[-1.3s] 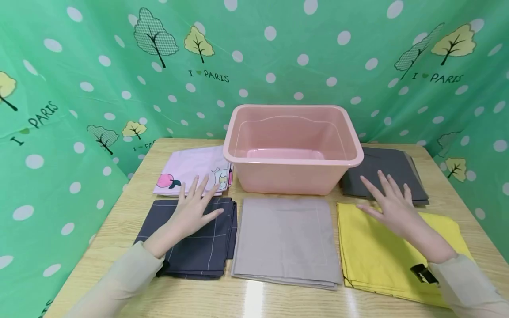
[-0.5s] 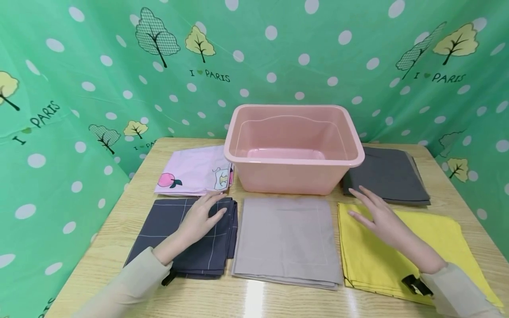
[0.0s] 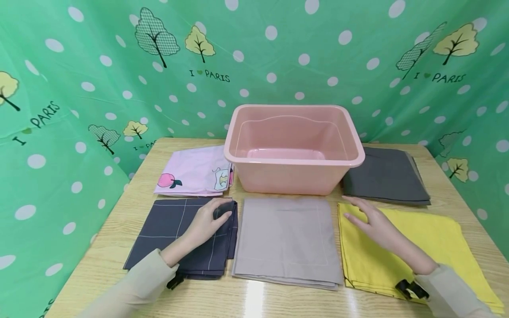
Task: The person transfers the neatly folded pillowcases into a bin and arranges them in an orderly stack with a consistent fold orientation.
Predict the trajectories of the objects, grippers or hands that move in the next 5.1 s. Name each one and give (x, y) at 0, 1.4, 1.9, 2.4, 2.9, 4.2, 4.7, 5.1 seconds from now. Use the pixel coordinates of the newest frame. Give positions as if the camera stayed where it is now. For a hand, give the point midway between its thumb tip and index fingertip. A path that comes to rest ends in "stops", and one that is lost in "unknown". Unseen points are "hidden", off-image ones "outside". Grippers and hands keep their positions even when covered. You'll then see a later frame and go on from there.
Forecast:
light gray folded pillowcase: (287, 240) (287, 240) (288, 240) (289, 241) (289, 241) (289, 234) (291, 232) (293, 226)
left hand: (228, 207) (239, 217) (243, 222) (246, 223) (247, 222) (241, 215) (239, 213) (239, 210)
right hand: (342, 206) (330, 217) (325, 219) (322, 223) (322, 223) (326, 215) (329, 211) (333, 207)

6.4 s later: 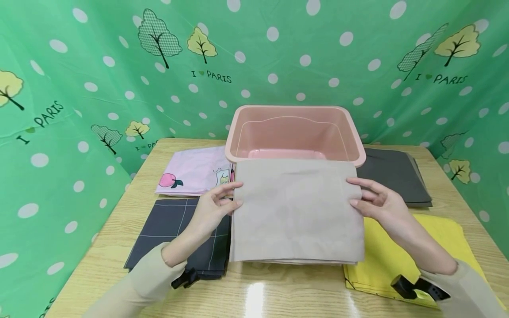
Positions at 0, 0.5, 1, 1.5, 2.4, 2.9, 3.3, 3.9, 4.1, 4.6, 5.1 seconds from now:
light gray folded pillowcase: (297, 209) (299, 195) (300, 181) (301, 170) (305, 150) (303, 139) (302, 134) (300, 128) stops
left hand: (238, 194) (240, 180) (241, 164) (243, 152) (248, 132) (246, 121) (247, 115) (247, 109) (248, 108) (247, 108) (248, 112)
right hand: (348, 192) (350, 177) (348, 163) (348, 150) (348, 128) (344, 115) (342, 111) (339, 106) (338, 105) (334, 106) (333, 111)

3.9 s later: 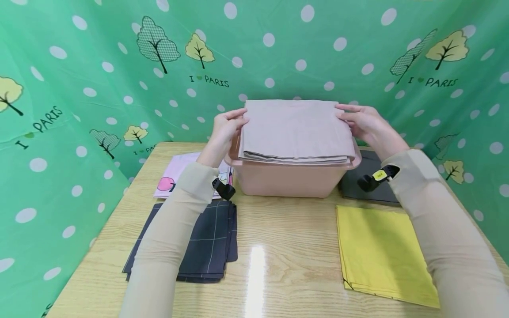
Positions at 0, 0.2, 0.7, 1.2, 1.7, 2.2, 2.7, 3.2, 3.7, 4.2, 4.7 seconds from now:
light gray folded pillowcase: (296, 130) (295, 129) (293, 129) (293, 131) (293, 135) (292, 138) (284, 155) stops
left hand: (244, 113) (245, 111) (245, 112) (245, 116) (246, 120) (246, 123) (250, 121) (263, 128) (274, 142) (298, 163) (318, 184)
right hand: (334, 109) (333, 108) (330, 109) (328, 113) (327, 117) (327, 120) (327, 119) (327, 130) (337, 144) (351, 165) (370, 184)

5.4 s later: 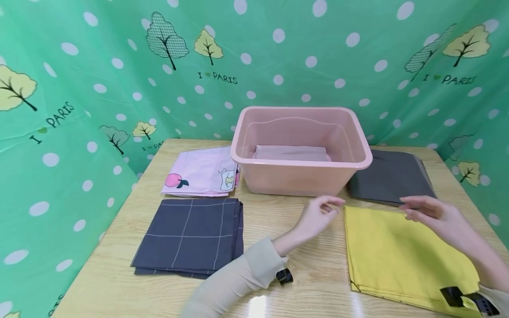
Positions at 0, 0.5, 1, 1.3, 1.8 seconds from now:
left hand: (339, 208) (348, 218) (351, 225) (347, 224) (351, 226)
right hand: (404, 207) (420, 217) (432, 223) (442, 224) (447, 226)

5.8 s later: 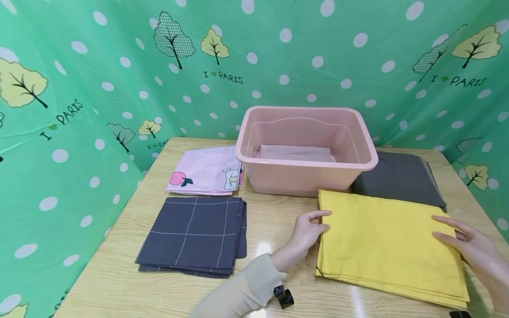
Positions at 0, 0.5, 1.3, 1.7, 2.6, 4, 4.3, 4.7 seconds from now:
yellow folded pillowcase: (388, 246) (375, 240) (355, 234) (345, 232) (327, 226) (323, 205) (322, 197) (319, 187)
left hand: (330, 221) (319, 219) (297, 215) (287, 213) (266, 210) (254, 190) (253, 182) (251, 170)
right hand: (437, 221) (423, 220) (404, 216) (395, 215) (378, 210) (382, 187) (379, 177) (376, 164)

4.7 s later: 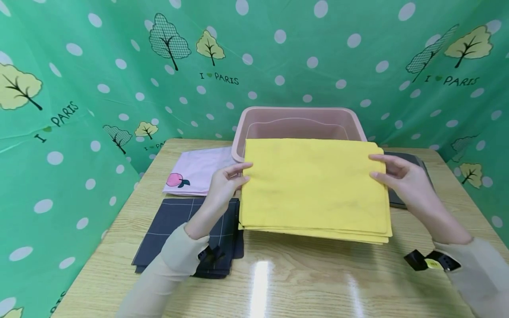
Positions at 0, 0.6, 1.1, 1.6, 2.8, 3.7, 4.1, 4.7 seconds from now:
yellow folded pillowcase: (315, 186) (310, 170) (308, 157) (308, 146) (304, 125) (303, 128) (302, 132) (302, 135)
left hand: (247, 171) (245, 153) (244, 140) (245, 129) (248, 111) (248, 115) (248, 118) (249, 123)
right hand: (370, 164) (365, 147) (362, 134) (358, 123) (350, 103) (348, 109) (345, 114) (345, 118)

